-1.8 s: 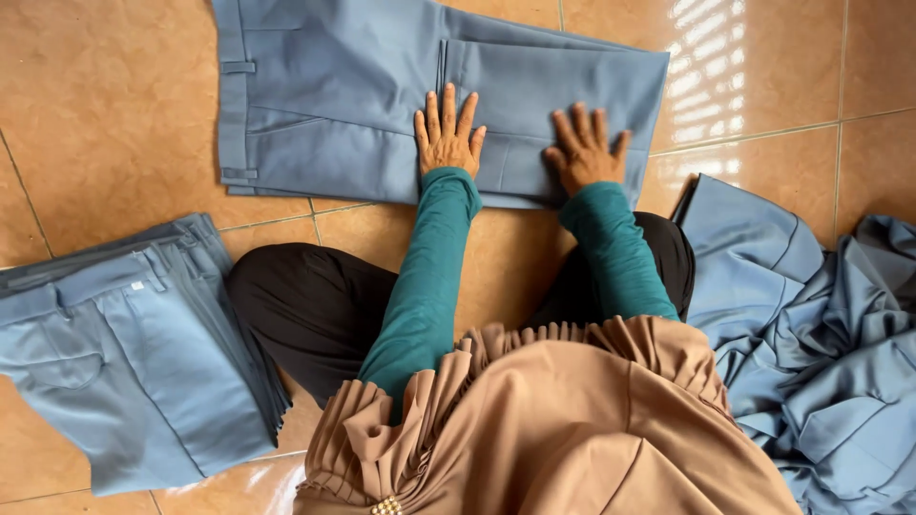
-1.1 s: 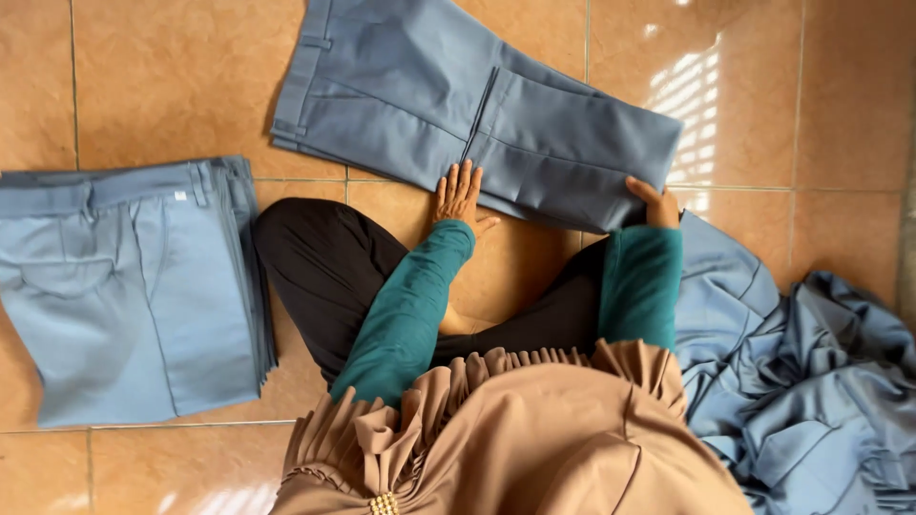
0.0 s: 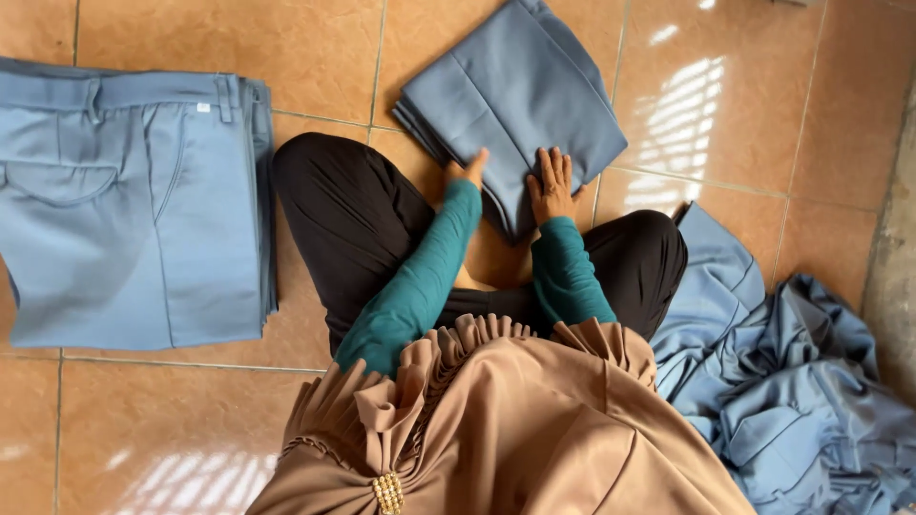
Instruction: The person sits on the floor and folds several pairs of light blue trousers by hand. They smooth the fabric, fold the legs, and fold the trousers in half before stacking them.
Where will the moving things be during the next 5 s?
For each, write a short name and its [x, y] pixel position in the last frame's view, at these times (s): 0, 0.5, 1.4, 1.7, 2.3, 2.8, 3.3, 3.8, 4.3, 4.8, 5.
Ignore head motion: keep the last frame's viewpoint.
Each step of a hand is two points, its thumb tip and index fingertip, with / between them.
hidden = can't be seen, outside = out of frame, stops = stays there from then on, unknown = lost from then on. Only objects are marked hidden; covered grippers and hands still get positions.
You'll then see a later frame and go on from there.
light blue trousers: [511, 114] [513, 118] [463, 77] [488, 111] [510, 115] [505, 126] [511, 129] [534, 126] [232, 130] [171, 214] [164, 215]
left hand: [486, 151]/[471, 161] [431, 141]/[375, 148] [592, 30]/outside [464, 91]/[461, 69] [526, 175]/[529, 138] [451, 118]/[431, 89] [468, 122]/[433, 119] [472, 94]/[451, 87] [85, 91]/[18, 73] [50, 227]/[1, 217] [48, 233]/outside
right hand: [529, 177]/[541, 150] [529, 184]/[545, 152] [523, 201]/[523, 189] [536, 193]/[540, 177] [537, 157]/[557, 130] [559, 156]/[582, 138] [564, 147]/[581, 139] [576, 121]/[589, 120] [282, 138]/[293, 99] [219, 269]/[228, 245] [229, 252]/[239, 232]

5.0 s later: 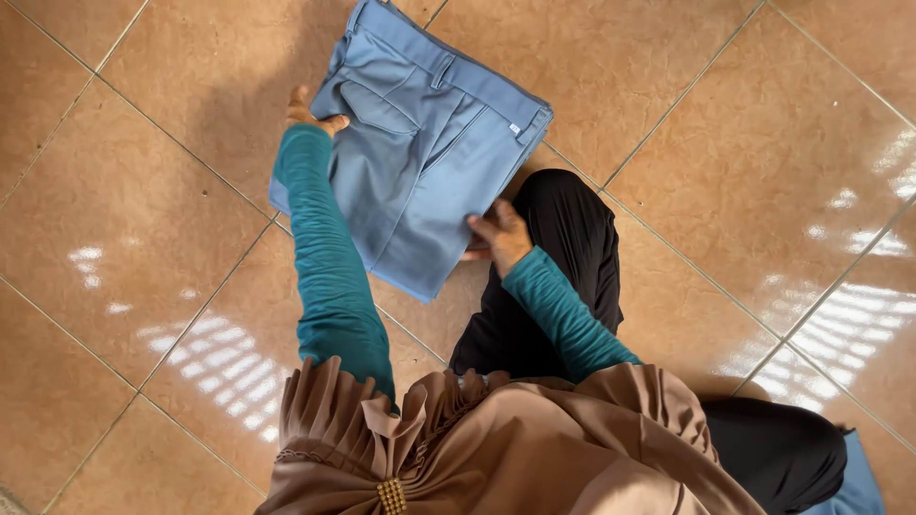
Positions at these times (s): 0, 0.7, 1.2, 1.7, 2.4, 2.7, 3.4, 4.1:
left hand: [341, 119]/[303, 86] [512, 99]/[507, 67] [521, 95]/[510, 65] [650, 146]/[641, 124] [833, 305]/[833, 284] [877, 505]/[892, 494] outside/[814, 512] outside
right hand: [472, 214]/[480, 201] [524, 104]/[526, 87] [531, 97]/[537, 77] [650, 143]/[661, 134] [840, 317]/[849, 316] outside outside outside

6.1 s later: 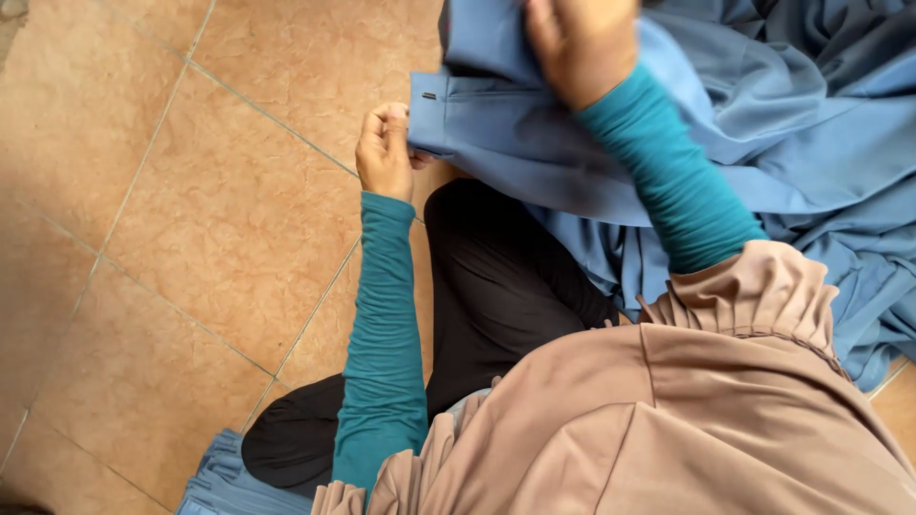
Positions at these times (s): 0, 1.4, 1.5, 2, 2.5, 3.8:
light blue trousers: [601, 129] [375, 167] [352, 185] [336, 196] [337, 195] [323, 234]
left hand: [398, 111]/[411, 117] [199, 332]/[171, 338] [198, 365]/[173, 371] [334, 309]/[320, 296] [340, 305]/[328, 294] [282, 295]/[294, 278]

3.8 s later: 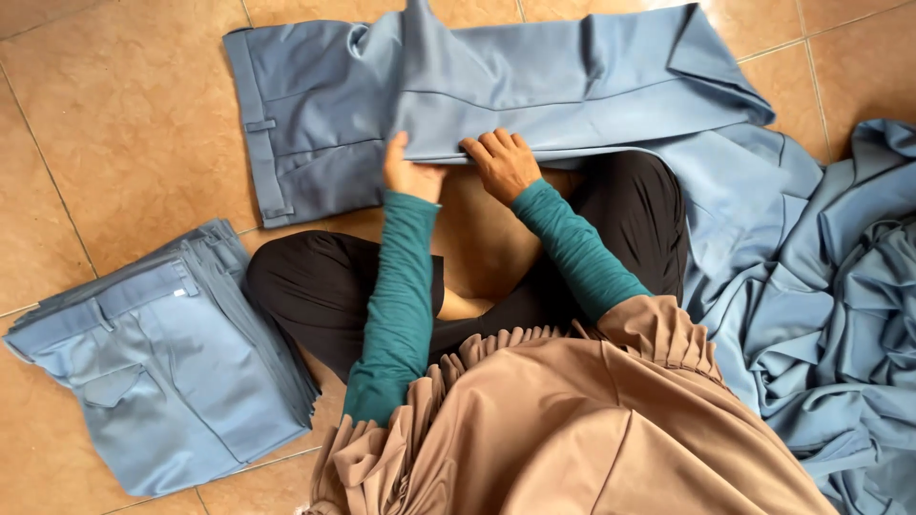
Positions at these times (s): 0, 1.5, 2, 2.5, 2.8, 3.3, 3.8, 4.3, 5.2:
light blue trousers: [479, 103] [359, 100] [350, 82] [362, 74] [364, 115] [372, 110] [373, 103] [374, 102] [366, 111]
left hand: [405, 128]/[419, 121] [303, 175]/[272, 185] [352, 133]/[343, 101] [313, 148]/[310, 123] [355, 193]/[347, 169] [378, 159]/[375, 148] [423, 125]/[390, 91] [423, 82]/[415, 51] [439, 125]/[415, 96]
right hand: [477, 153]/[467, 142] [571, 140]/[565, 140] outside [554, 29]/[556, 31] [563, 105]/[570, 104] [578, 113]/[585, 116] [591, 115]/[607, 101] [503, 82]/[510, 51] [579, 103]/[624, 70]

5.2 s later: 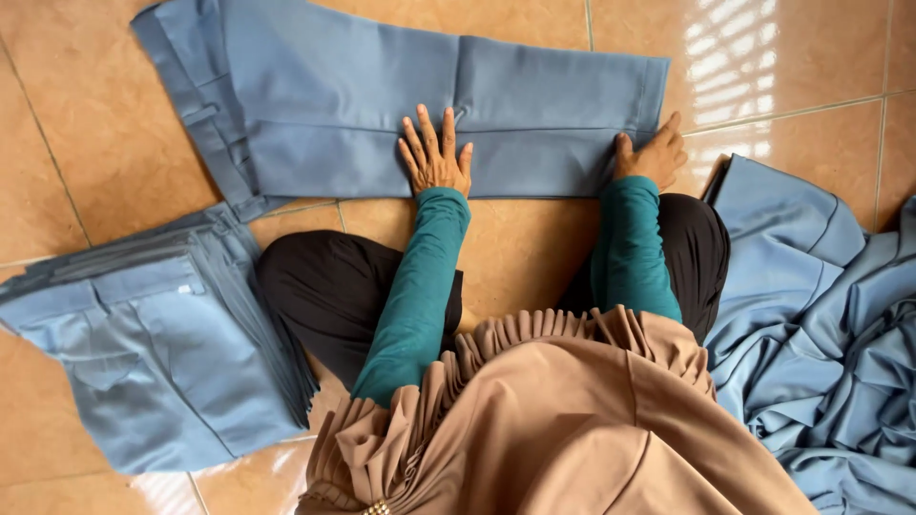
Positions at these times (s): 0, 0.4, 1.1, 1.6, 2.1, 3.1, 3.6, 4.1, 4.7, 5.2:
light blue trousers: [394, 114] [406, 116] [526, 114] [484, 109] [474, 105] [455, 103] [499, 133] [448, 162] [489, 142] [486, 147]
left hand: [470, 144]/[450, 111] [473, 155]/[449, 126] [663, 137]/[656, 122] [489, 123]/[477, 108] [529, 128]/[521, 89] [515, 140]/[498, 102] [557, 225]/[520, 159] [532, 237]/[535, 238] [450, 199]/[446, 189] [405, 215]/[390, 200]
right hand: [620, 134]/[676, 109] [612, 137]/[630, 129] [787, 107]/[773, 80] [547, 119]/[550, 87] [554, 108]/[568, 75] [658, 121]/[693, 111] [737, 151]/[752, 126] [463, 165]/[482, 90] [538, 190]/[535, 147] [530, 181]/[544, 147]

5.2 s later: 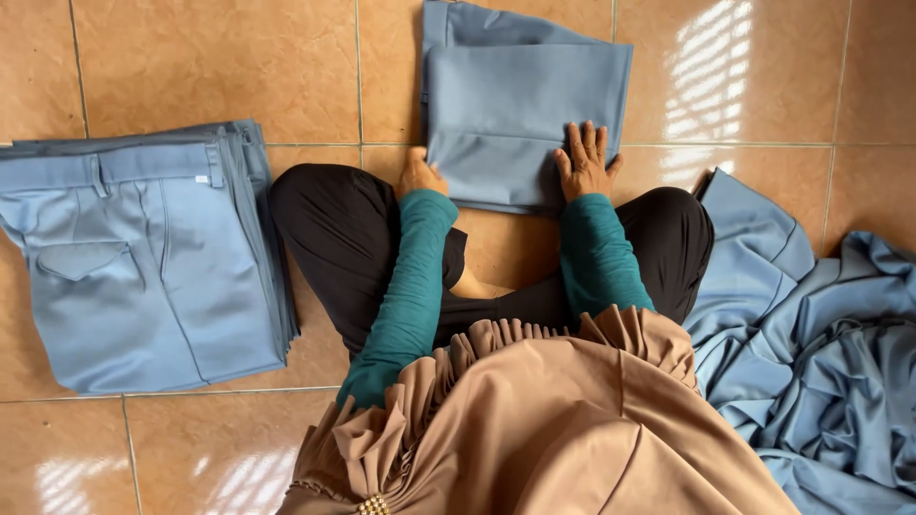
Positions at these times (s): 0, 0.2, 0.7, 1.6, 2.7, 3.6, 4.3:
light blue trousers: [522, 112] [519, 113] [513, 116] [513, 97] [513, 116] [483, 116] [504, 148]
left hand: [434, 163]/[424, 146] [464, 152]/[450, 112] [482, 146]/[472, 116] [482, 135]/[472, 104] [460, 163]/[412, 150] [525, 195]/[527, 230] [509, 215]/[489, 210]
right hand: [555, 152]/[571, 125] [544, 145]/[559, 119] [589, 137]/[612, 119] [531, 93]/[552, 61] [533, 217]/[559, 156] [523, 196]/[526, 188] [574, 143]/[572, 141]

